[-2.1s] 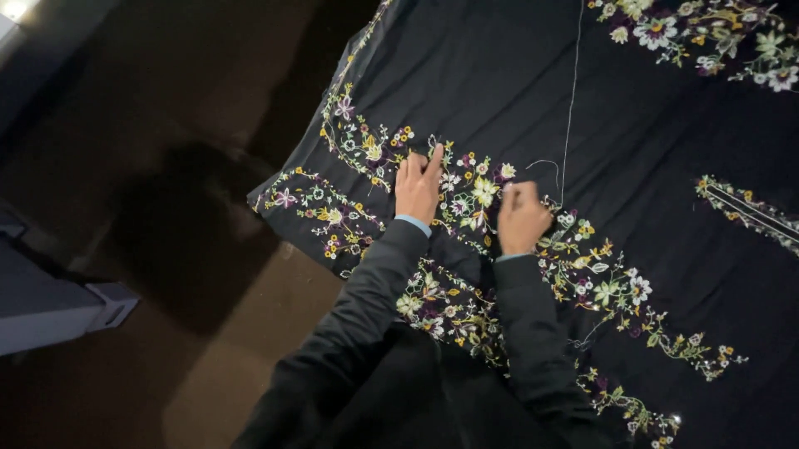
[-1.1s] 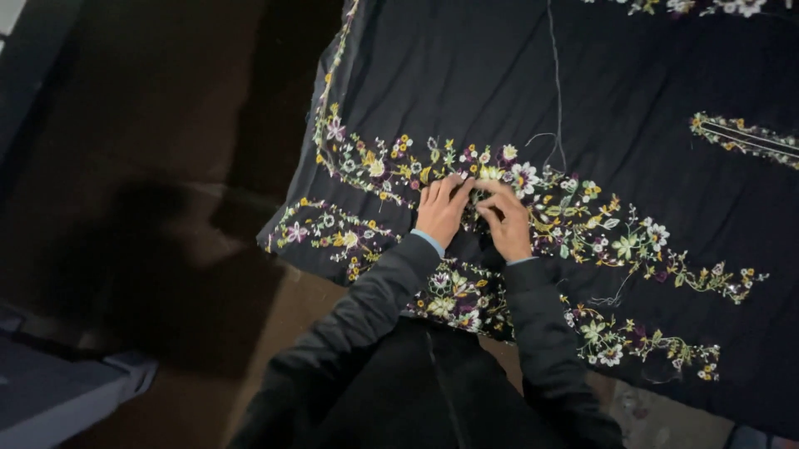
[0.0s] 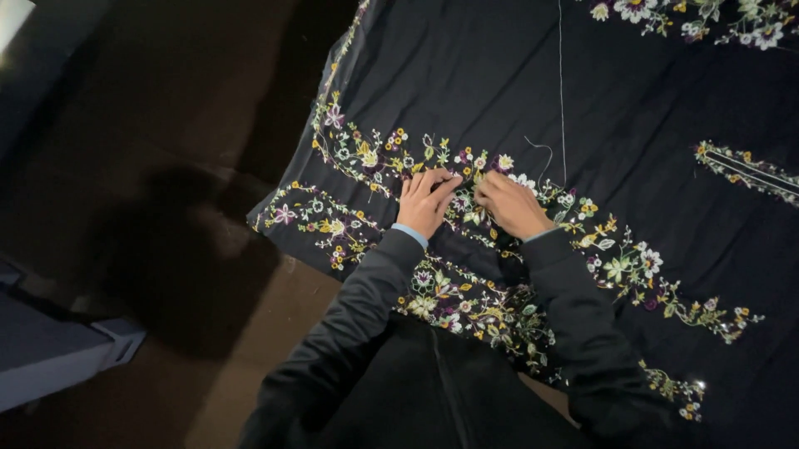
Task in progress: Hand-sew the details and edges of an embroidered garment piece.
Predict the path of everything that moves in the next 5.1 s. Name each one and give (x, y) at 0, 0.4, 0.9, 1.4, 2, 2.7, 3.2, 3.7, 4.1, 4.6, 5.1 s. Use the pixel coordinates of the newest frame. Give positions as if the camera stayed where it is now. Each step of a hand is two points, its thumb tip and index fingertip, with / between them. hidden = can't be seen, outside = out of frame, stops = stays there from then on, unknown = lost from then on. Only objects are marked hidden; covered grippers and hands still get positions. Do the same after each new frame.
left hand: (454, 191)/(460, 179) (449, 191)/(457, 179) (451, 190)/(460, 179) (454, 187)/(458, 179) (457, 204)/(459, 207) (430, 170)/(426, 131) (425, 170)/(423, 125) (433, 172)/(414, 123) (431, 172)/(415, 124) (434, 172)/(412, 122) (430, 171)/(418, 128)
right hand: (475, 192)/(485, 197) (527, 178)/(537, 181) (462, 209)/(471, 202) (465, 215)/(465, 215) (429, 272)/(446, 271) (440, 149)/(448, 142) (440, 158)/(445, 171) (433, 152)/(442, 148) (423, 147)/(428, 151) (431, 160)/(445, 143) (433, 143)/(433, 150)

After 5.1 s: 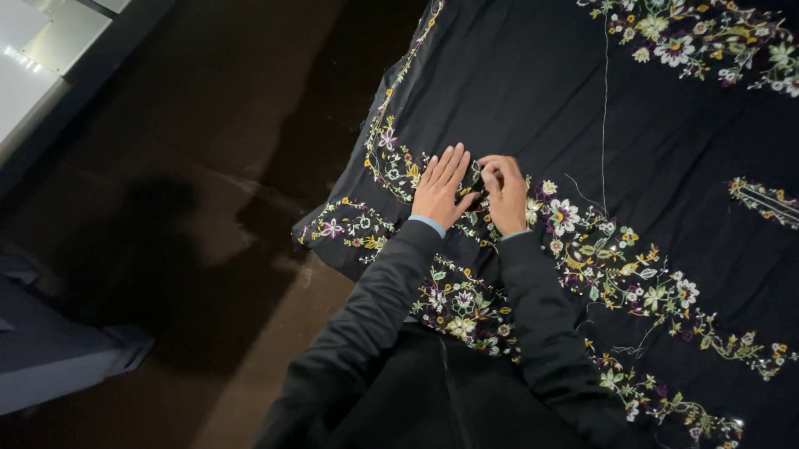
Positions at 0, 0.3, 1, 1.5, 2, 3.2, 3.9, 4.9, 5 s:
left hand: (476, 192)/(470, 151) (479, 194)/(464, 146) (455, 199)/(429, 153) (464, 200)/(432, 153) (382, 200)/(376, 174) (365, 176)/(354, 150) (371, 171)/(365, 148) (366, 169)/(358, 146) (386, 179)/(389, 162)
right hand: (485, 166)/(484, 172) (502, 190)/(501, 189) (453, 193)/(461, 192) (568, 170)/(577, 181) (447, 202)/(451, 192) (399, 195)/(403, 185) (385, 194)/(388, 187) (457, 222)/(452, 212) (421, 212)/(424, 195)

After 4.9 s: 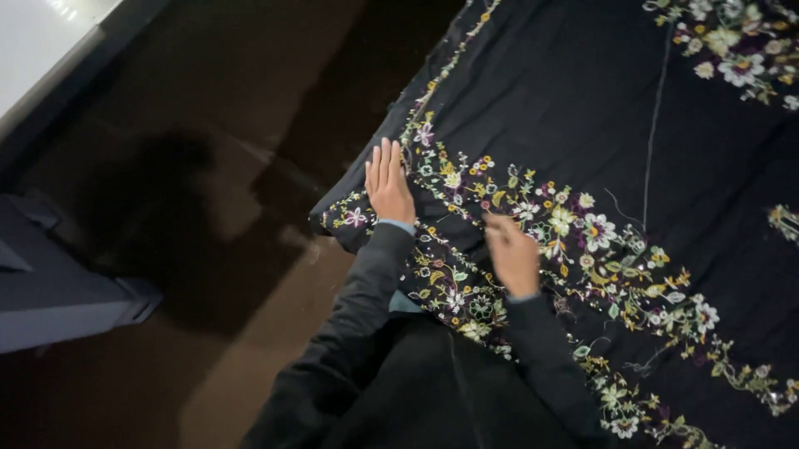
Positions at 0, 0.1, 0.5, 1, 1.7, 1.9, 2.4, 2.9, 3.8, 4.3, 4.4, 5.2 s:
left hand: (402, 167)/(395, 143) (421, 179)/(426, 162) (442, 193)/(450, 172) (425, 190)/(442, 163) (432, 191)/(435, 164) (433, 189)/(435, 163) (431, 188)/(433, 162) (428, 189)/(434, 161) (431, 193)/(430, 167) (414, 183)/(412, 158) (419, 186)/(417, 162) (421, 184)/(431, 165)
right hand: (491, 232)/(485, 221) (454, 218)/(458, 199) (454, 212)/(460, 219) (516, 239)/(519, 247) (457, 215)/(458, 215) (461, 217)/(464, 223) (484, 236)/(492, 234) (470, 224)/(481, 245) (441, 260)/(453, 268) (435, 182)/(443, 173) (436, 184)/(446, 178) (449, 191)/(445, 201)

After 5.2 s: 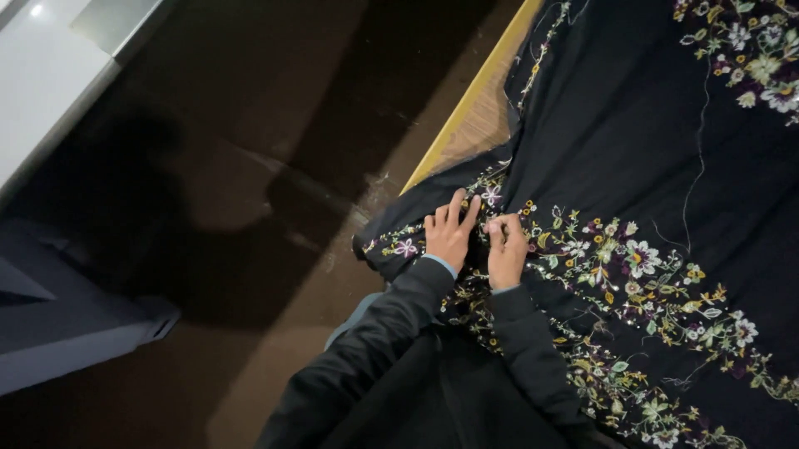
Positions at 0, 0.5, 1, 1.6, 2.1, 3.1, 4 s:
black floral embroidered fabric: (684, 231) (690, 233) (698, 239) (701, 247) (696, 207) (691, 188) (702, 190)
left hand: (470, 215)/(481, 197) (473, 207)/(468, 188) (470, 210)/(465, 190) (465, 209)/(453, 185) (466, 202)/(458, 172) (453, 169)/(453, 139) (468, 180)/(435, 146)
right hand: (496, 220)/(491, 229) (502, 270)/(498, 278) (521, 235)/(512, 239) (532, 251)/(527, 250) (540, 242)/(532, 245) (467, 148)/(463, 133) (461, 155)/(451, 153)

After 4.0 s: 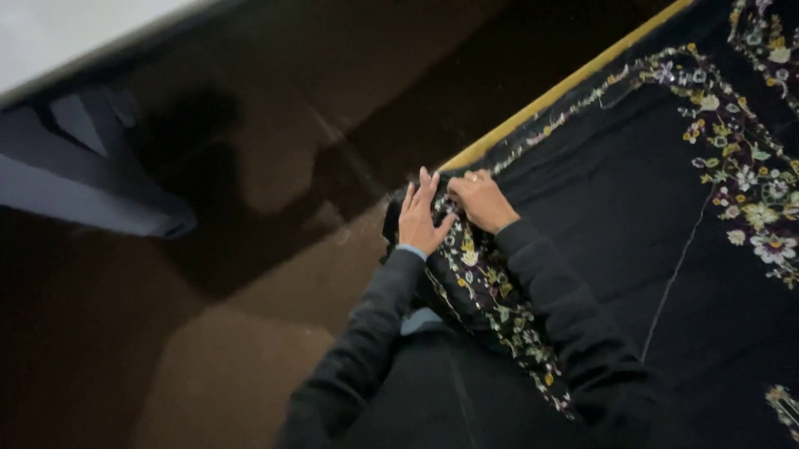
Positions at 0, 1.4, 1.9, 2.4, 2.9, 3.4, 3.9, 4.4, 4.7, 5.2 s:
black floral embroidered fabric: (655, 293) (655, 298) (651, 297) (650, 294) (652, 292) (656, 289) (658, 291) (664, 286) (671, 275) (668, 271)
left hand: (454, 215)/(432, 173) (462, 220)/(439, 175) (465, 225)/(430, 179) (451, 222)/(420, 181) (462, 231)/(419, 180) (463, 234)/(428, 181) (464, 249)/(430, 190) (481, 197)/(462, 158) (481, 200)/(469, 156) (482, 200)/(469, 155)
right hand: (458, 193)/(450, 188) (449, 197)/(460, 199) (509, 165)/(518, 169) (436, 215)/(436, 211) (440, 212)/(439, 210) (430, 231)/(433, 220) (507, 150)/(513, 162) (475, 181)/(475, 169) (479, 182)/(485, 178) (479, 188)/(484, 175)

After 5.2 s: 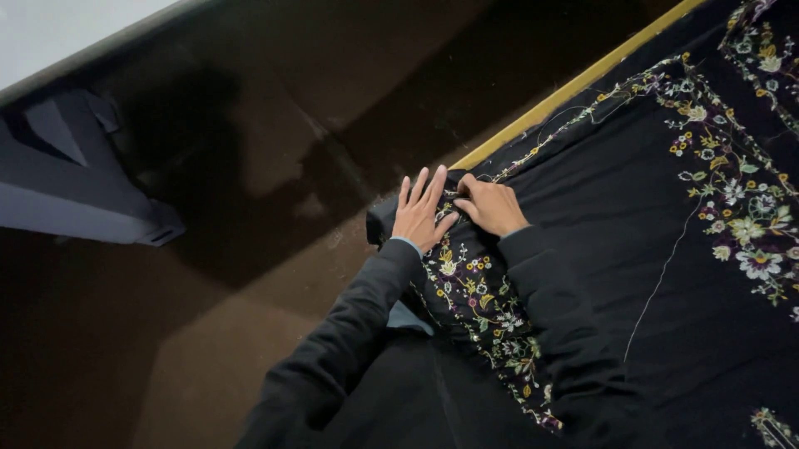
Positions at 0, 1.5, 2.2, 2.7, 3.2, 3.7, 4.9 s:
left hand: (459, 216)/(444, 171) (467, 203)/(470, 167) (470, 201)/(471, 169) (466, 198)/(467, 158) (465, 201)/(462, 163) (469, 205)/(459, 161) (461, 200)/(451, 156)
right hand: (457, 203)/(463, 189) (469, 190)/(475, 190) (470, 180)/(473, 174) (466, 183)/(469, 178) (473, 169)/(471, 165) (506, 160)/(513, 161) (568, 162)/(564, 172)

